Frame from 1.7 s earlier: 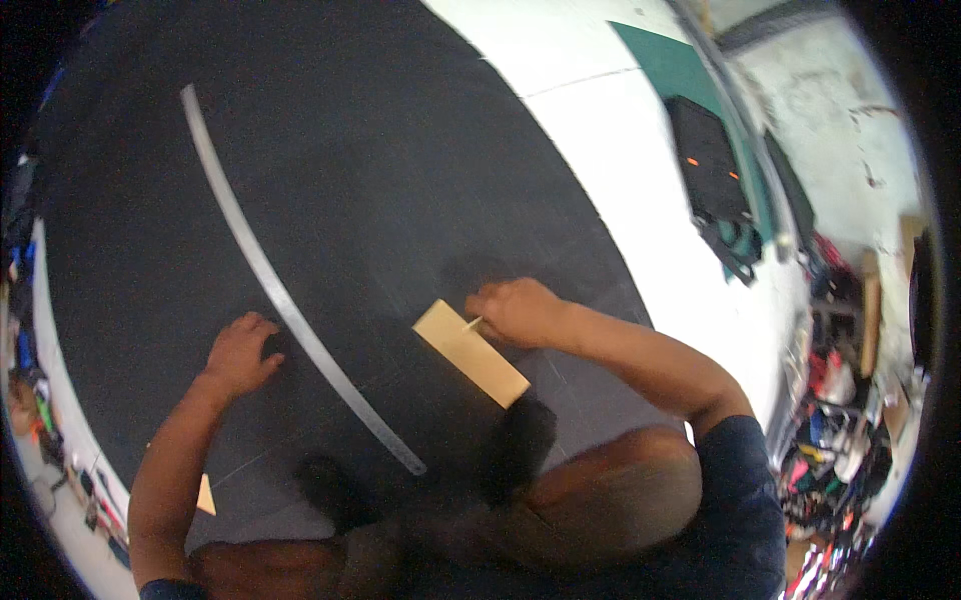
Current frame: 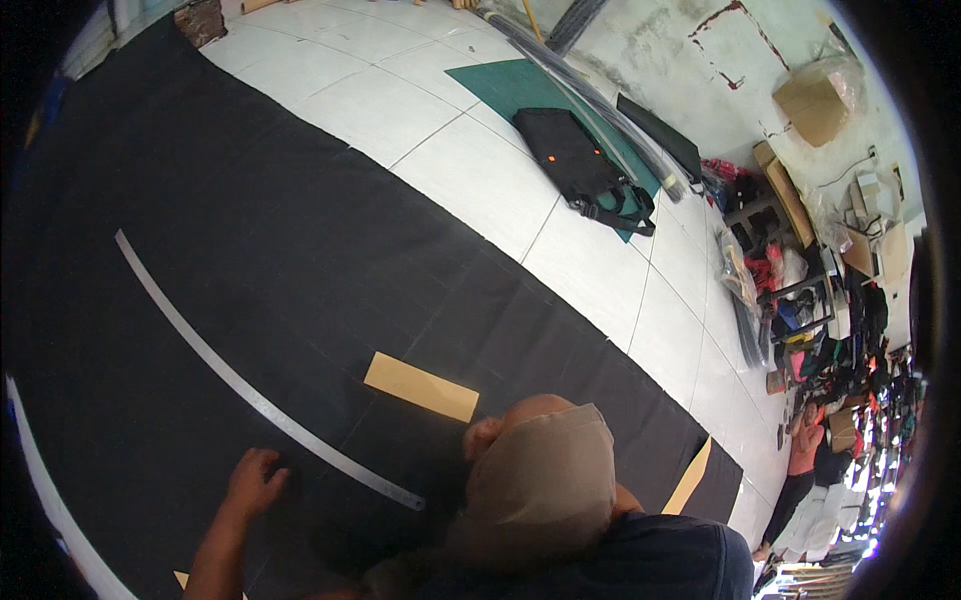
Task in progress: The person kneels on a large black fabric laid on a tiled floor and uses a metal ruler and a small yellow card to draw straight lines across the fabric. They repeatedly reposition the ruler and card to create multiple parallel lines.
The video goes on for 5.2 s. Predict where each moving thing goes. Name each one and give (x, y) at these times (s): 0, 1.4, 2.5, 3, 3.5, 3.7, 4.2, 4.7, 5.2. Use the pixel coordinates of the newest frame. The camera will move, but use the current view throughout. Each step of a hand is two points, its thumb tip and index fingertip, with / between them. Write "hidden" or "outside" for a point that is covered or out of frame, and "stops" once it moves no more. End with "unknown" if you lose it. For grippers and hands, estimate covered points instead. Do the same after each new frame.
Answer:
yellow rectangular card: (422, 387) (422, 387) (422, 387) (422, 387) (422, 387) (417, 389) (416, 388) (256, 338) (245, 337)
long metal ruler: (245, 391) (245, 391) (245, 391) (245, 391) (245, 391) (245, 391) (234, 381) (226, 368) (224, 365)
small yellow marking pencil: hidden hidden hidden hidden (417, 295) (406, 353) (417, 354) (250, 284) (237, 289)
left hand: (287, 478)/(278, 461) (252, 448)/(244, 436) (245, 447)/(236, 433) (200, 440)/(192, 427) (201, 391)/(188, 374) (217, 397)/(187, 366) (246, 380)/(197, 335) (251, 383)/(203, 330) unknown

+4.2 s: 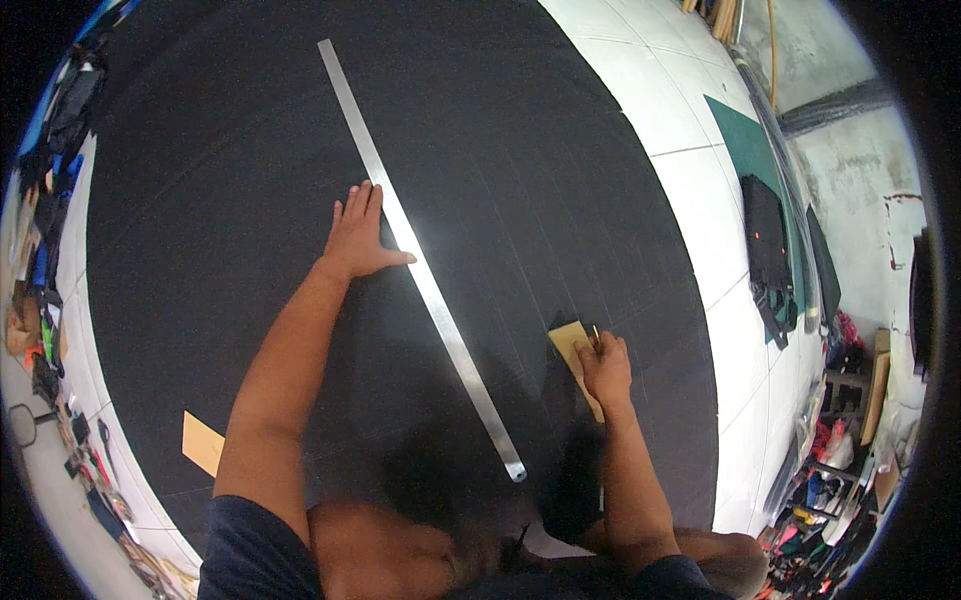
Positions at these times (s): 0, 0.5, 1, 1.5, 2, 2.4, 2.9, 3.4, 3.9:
yellow rectangular card: (581, 367) (454, 229) (438, 220) (436, 221) (532, 398) (521, 427) (518, 427) (519, 427) (489, 257)
long metal ruler: (417, 262) (417, 245) (414, 241) (412, 236) (432, 282) (433, 282) (433, 281) (433, 281) (418, 252)
small yellow marking pencil: (596, 336) (468, 171) (447, 167) (444, 166) (549, 353) (540, 399) (531, 397) (533, 397) (527, 198)
right hand: (576, 344)/(594, 339) (447, 190)/(458, 184) (432, 181)/(443, 175) (429, 180)/(439, 177) (523, 357)/(528, 348) (523, 401)/(528, 388) (519, 401)/(524, 388) (519, 400)/(526, 388) (493, 215)/(504, 213)

